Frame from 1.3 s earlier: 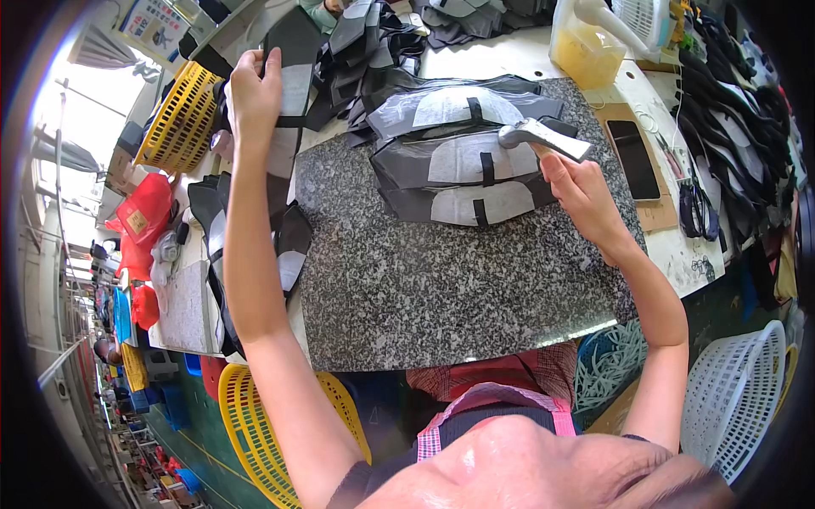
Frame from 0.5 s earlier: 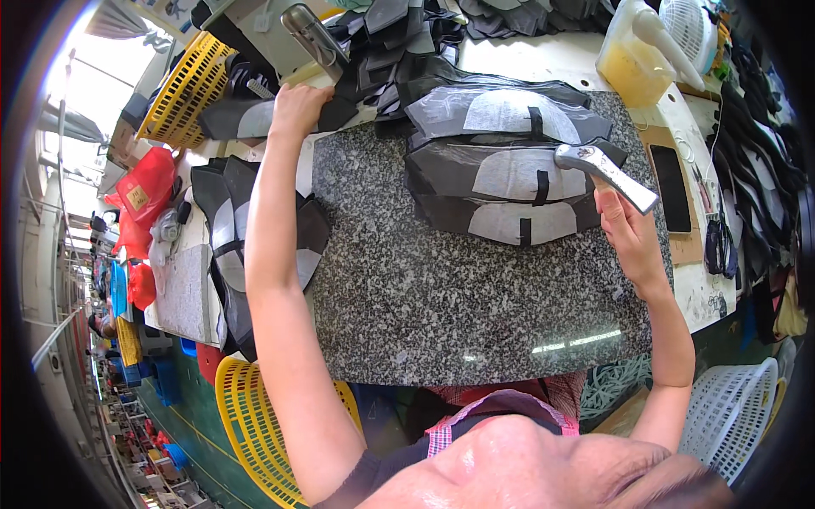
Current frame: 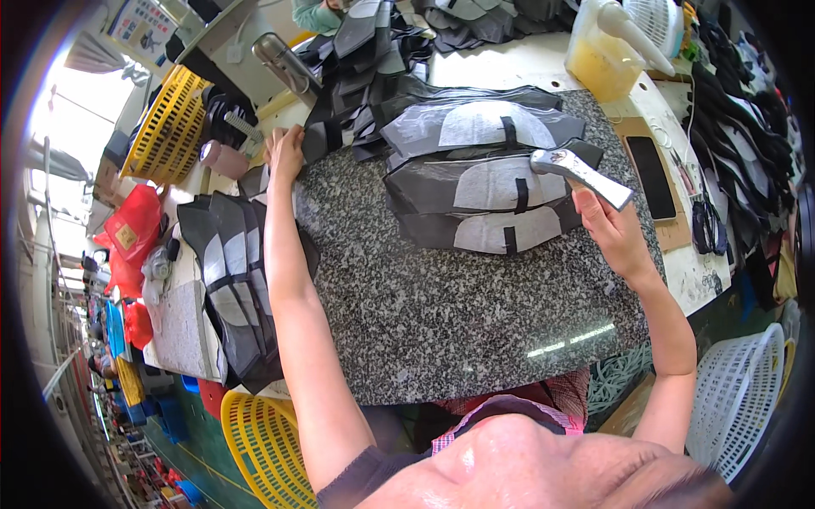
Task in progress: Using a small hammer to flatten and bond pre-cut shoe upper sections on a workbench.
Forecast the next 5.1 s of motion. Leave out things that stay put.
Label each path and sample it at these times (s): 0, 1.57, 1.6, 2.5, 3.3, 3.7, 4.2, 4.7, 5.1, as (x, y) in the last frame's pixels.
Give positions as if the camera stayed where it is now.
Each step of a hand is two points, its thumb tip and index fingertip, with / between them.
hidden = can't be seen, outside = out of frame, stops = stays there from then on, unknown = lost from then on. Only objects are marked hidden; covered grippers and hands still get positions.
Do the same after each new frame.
small metal hammer with wooden handle: (579, 178) (625, 331) (623, 337) (624, 344) (615, 346) (601, 359) (578, 369) (629, 323) (614, 318)
black shoe upper piece with grey patch: (490, 129) (494, 361) (498, 363) (492, 383) (499, 382) (496, 390) (497, 393) (520, 376) (543, 357)
left hand: (306, 140)/(307, 134) (549, 342)/(554, 325) (550, 342)/(556, 324) (542, 344)/(546, 341) (536, 360)/(549, 343) (528, 366)/(543, 352) (518, 370)/(525, 360) (540, 342)/(551, 334) (534, 348)/(543, 334)
right hand: (580, 191)/(574, 204) (626, 336)/(606, 321) (623, 346)/(605, 328) (616, 357)/(614, 347) (605, 367)/(599, 327) (595, 372)/(594, 359) (579, 378)/(588, 367) (612, 345)/(609, 330) (614, 335)/(613, 328)

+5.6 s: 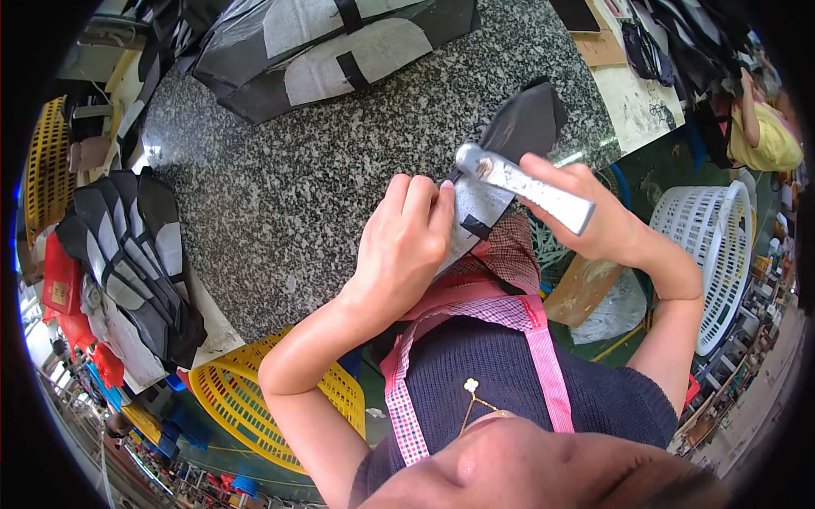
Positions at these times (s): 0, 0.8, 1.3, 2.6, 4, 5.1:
small metal hammer with wooden handle: (525, 187) (504, 193) (486, 247) (517, 197) (466, 233) (603, 24)
black shoe upper piece with grey patch: (466, 214) (455, 226) (456, 227) (489, 182) (471, 181) (138, 238)
left hand: (436, 223)/(445, 185) (419, 253)/(420, 230) (408, 276)/(411, 247) (420, 239)/(421, 219) (407, 263)/(404, 241) (175, 283)/(153, 264)
right hand: (534, 208)/(518, 161) (506, 224)/(503, 199) (498, 248)/(493, 231) (509, 225)/(496, 203) (477, 247)/(480, 224) (618, 43)/(590, 74)

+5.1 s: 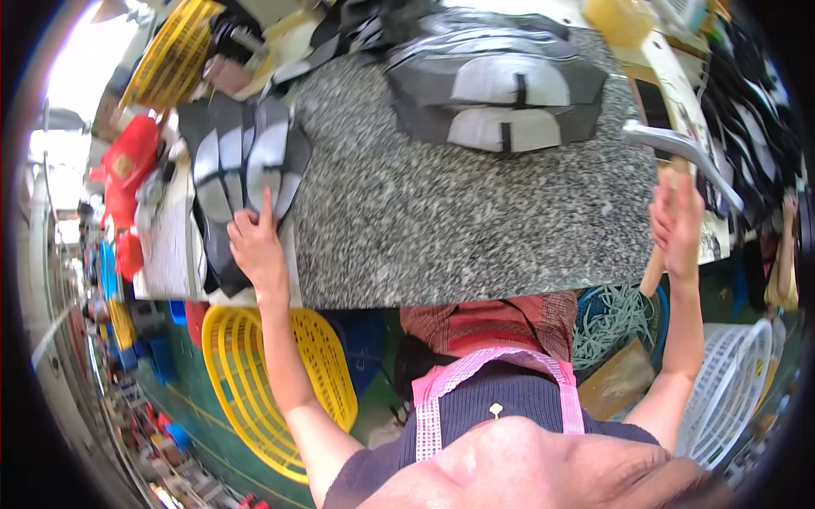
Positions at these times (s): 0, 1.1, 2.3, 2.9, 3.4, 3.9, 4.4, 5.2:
small metal hammer with wooden handle: (680, 159) (625, 65) (620, 256) (600, 264) (582, 268) (590, 264) (578, 291) (621, 258)
black shoe upper piece with grey patch: (507, 81) (449, 253) (473, 294) (482, 292) (484, 304) (487, 307) (480, 309) (519, 287)
left hand: (269, 217)/(263, 188) (465, 208)/(476, 184) (522, 266)/(540, 250) (520, 271)/(532, 255) (511, 275)/(523, 258) (510, 282)/(518, 268) (497, 293)/(514, 272) (518, 269)/(534, 251)
right hand: (686, 176)/(662, 196) (628, 83)/(612, 112) (611, 272)/(611, 268) (598, 285)/(600, 267) (584, 283)/(586, 272) (588, 279)/(591, 268) (570, 298)/(577, 284) (607, 272)/(609, 256)

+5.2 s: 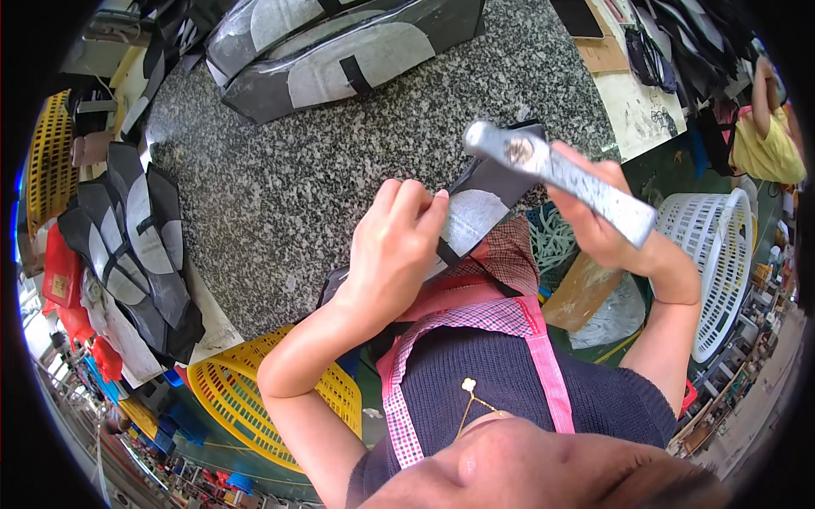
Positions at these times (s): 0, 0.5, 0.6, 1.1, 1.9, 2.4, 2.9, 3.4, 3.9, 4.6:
small metal hammer with wooden handle: (558, 176) (516, 186) (526, 186) (492, 219) (457, 233) (530, 179) (488, 234) (481, 225) (472, 255) (463, 264)
black shoe upper piece with grey patch: (443, 239) (435, 242) (436, 245) (439, 245) (433, 255) (466, 207) (482, 195) (469, 202) (465, 205) (457, 208)
left hand: (432, 222)/(443, 195) (420, 230)/(426, 211) (418, 237)/(426, 214) (411, 245)/(410, 225) (381, 278)/(386, 256) (421, 244)/(427, 224) (418, 244)/(415, 233) (396, 262)/(401, 241) (390, 265)/(391, 253) (388, 276)/(381, 265)
right hand: (544, 198)/(540, 177) (518, 208)/(525, 197) (528, 208)/(533, 193) (504, 230)/(505, 215) (467, 254)/(472, 236) (518, 223)/(502, 197) (500, 239)/(506, 222) (488, 243)/(494, 224) (476, 263)/(480, 248) (462, 268)/(461, 249)

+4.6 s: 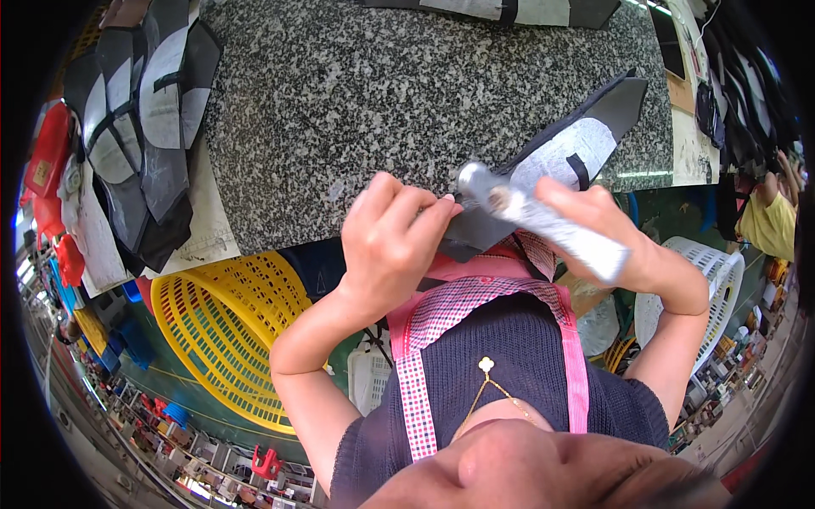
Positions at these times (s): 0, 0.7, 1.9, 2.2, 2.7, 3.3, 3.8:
small metal hammer with wooden handle: (541, 221) (513, 198) outside outside outside (613, 176) (698, 161)
black shoe upper piece with grey patch: (550, 165) (553, 156) (142, 77) (142, 77) hidden hidden hidden
black shoe upper piece with grey patch: hidden hidden outside outside outside (463, 196) (486, 199)
left hand: (446, 216)/(447, 201) (491, 253)/(505, 221) outside outside unknown
right hand: (539, 226)/(543, 206) (520, 214)/(534, 198) outside outside outside (618, 194)/(616, 193) (696, 187)/(656, 182)

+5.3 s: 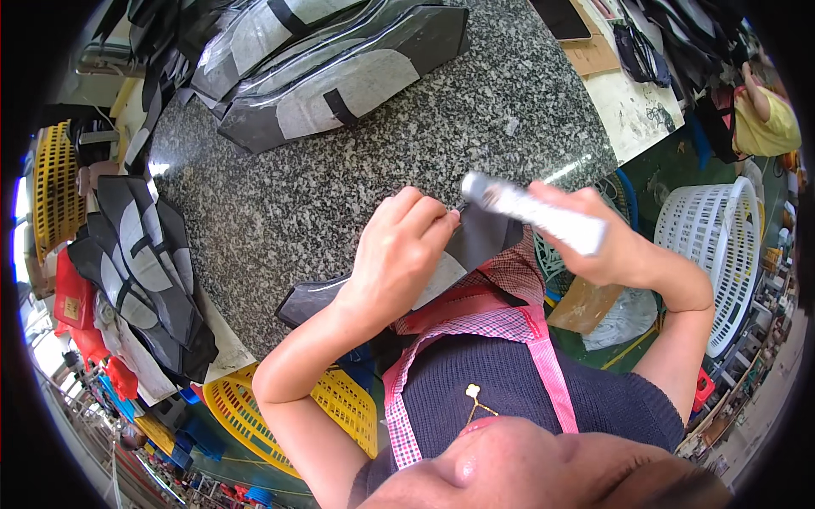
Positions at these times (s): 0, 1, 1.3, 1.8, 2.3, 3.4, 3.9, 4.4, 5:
small metal hammer with wooden handle: (532, 213) (497, 250) (503, 220) (551, 161) (571, 161) (541, 166) (490, 222) (492, 223) (476, 244)
black shoe upper piece with grey patch: (405, 277) (404, 291) (406, 293) (452, 243) (460, 234) (456, 241) (455, 243) (456, 252) (456, 250)
left hand: (444, 235)/(454, 219) (431, 255)/(433, 242) (415, 271)/(426, 256) (454, 208)/(464, 195) (450, 218)/(460, 204) (431, 251)/(442, 226) (419, 248)/(414, 235) (413, 275)/(418, 258) (410, 278)/(418, 260)
right hand: (532, 229)/(528, 213) (507, 252)/(516, 235) (513, 237)/(519, 219) (544, 187)/(536, 176) (560, 188)/(550, 172) (534, 198)/(535, 190) (499, 235)/(506, 223) (496, 244)/(496, 227) (493, 247)/(502, 232)

